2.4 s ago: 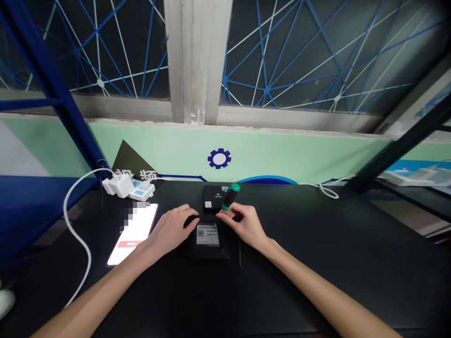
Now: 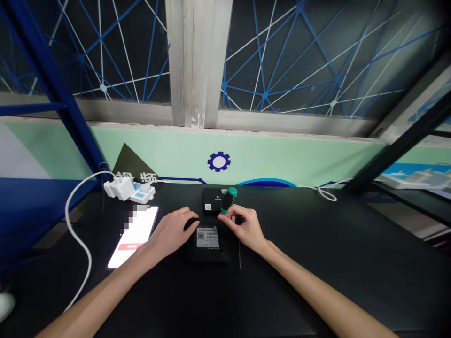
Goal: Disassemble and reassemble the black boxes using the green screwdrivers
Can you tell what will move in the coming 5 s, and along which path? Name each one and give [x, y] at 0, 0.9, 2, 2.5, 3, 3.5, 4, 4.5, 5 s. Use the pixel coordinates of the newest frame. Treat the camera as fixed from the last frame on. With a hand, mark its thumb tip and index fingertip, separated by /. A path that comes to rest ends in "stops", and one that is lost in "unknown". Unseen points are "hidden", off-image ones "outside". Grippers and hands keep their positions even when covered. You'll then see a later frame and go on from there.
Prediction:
green and black screwdriver: [226, 206] [234, 199] [231, 203] [227, 205] stops
left hand: [197, 220]/[199, 220] [191, 228]/[179, 234] [197, 221]/[192, 224] stops
right hand: [219, 216]/[224, 221] [226, 209]/[231, 214] [222, 213]/[224, 221] [220, 215]/[225, 221] [222, 214]/[223, 218] [221, 214]/[224, 221] [221, 214]/[222, 223] [221, 214]/[220, 220] [219, 215]/[220, 219]

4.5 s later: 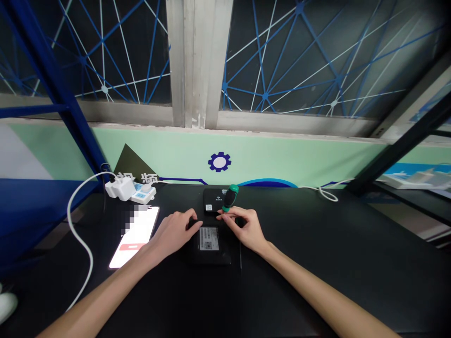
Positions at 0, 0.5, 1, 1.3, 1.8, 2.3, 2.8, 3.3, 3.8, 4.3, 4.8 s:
left hand: [200, 221]/[195, 223] [199, 221]/[195, 224] [199, 221]/[195, 223] [199, 221]/[195, 223] [199, 221]/[195, 224] [199, 221]/[195, 223] [199, 221]/[194, 223] [199, 221]/[195, 223] [197, 222]/[187, 225] [191, 233]/[178, 240] [200, 223]/[201, 218]
right hand: [222, 215]/[221, 220] [220, 216]/[221, 219] [220, 216]/[224, 220] [221, 216]/[222, 220] [219, 217]/[224, 222] [220, 217]/[223, 224] [220, 217]/[218, 220] [220, 217]/[222, 222] [226, 210]/[225, 212] [225, 210]/[225, 213] [226, 214]/[227, 220]

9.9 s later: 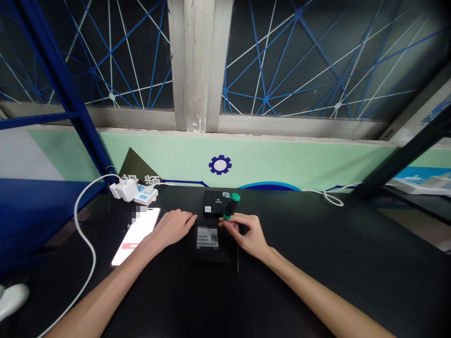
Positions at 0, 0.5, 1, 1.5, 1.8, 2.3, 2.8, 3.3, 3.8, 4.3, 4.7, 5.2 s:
green and black screwdriver: [229, 211] [229, 213] [228, 211] [228, 211] [227, 212] [227, 210] [228, 210] [244, 203] [247, 207] [241, 213] [236, 219] [231, 229]
left hand: [195, 215]/[189, 226] [195, 214]/[189, 227] [195, 214]/[189, 226] [195, 214]/[189, 227] [194, 214]/[188, 228] [194, 215]/[187, 228] [194, 215]/[187, 228] [194, 215]/[187, 228] [195, 215]/[188, 229] [195, 215]/[188, 228] [194, 216]/[187, 228] [198, 225]/[187, 229]
right hand: [224, 221]/[220, 223] [221, 222]/[227, 229] [222, 222]/[223, 227] [223, 222]/[220, 225] [222, 222]/[223, 227] [221, 222]/[225, 227] [220, 222]/[228, 227] [234, 209]/[237, 198] [239, 209]/[243, 203] [243, 198]/[237, 209] [233, 205]/[237, 198] [225, 214]/[229, 209]

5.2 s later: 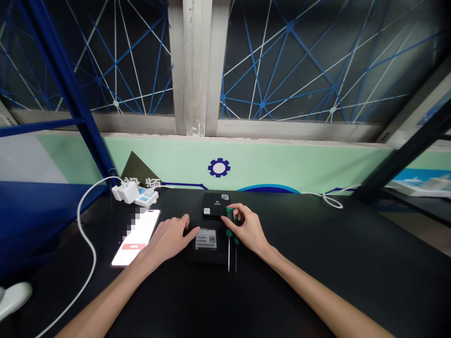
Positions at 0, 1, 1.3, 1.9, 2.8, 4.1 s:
black box with label: [206, 244] [206, 243] [206, 244] [206, 243] [203, 238] [202, 235]
green and black screwdriver: [229, 231] [234, 249] [236, 277] stops
left hand: [197, 226]/[186, 231] [198, 227]/[189, 226] [198, 227]/[189, 226] [196, 225]/[189, 226] [188, 225]/[186, 214] [172, 220]/[182, 224]
right hand: [224, 216]/[228, 211] [226, 222]/[228, 225] [225, 220]/[227, 225] [223, 225]/[221, 222] [215, 268]/[209, 214] [216, 245]/[211, 238]

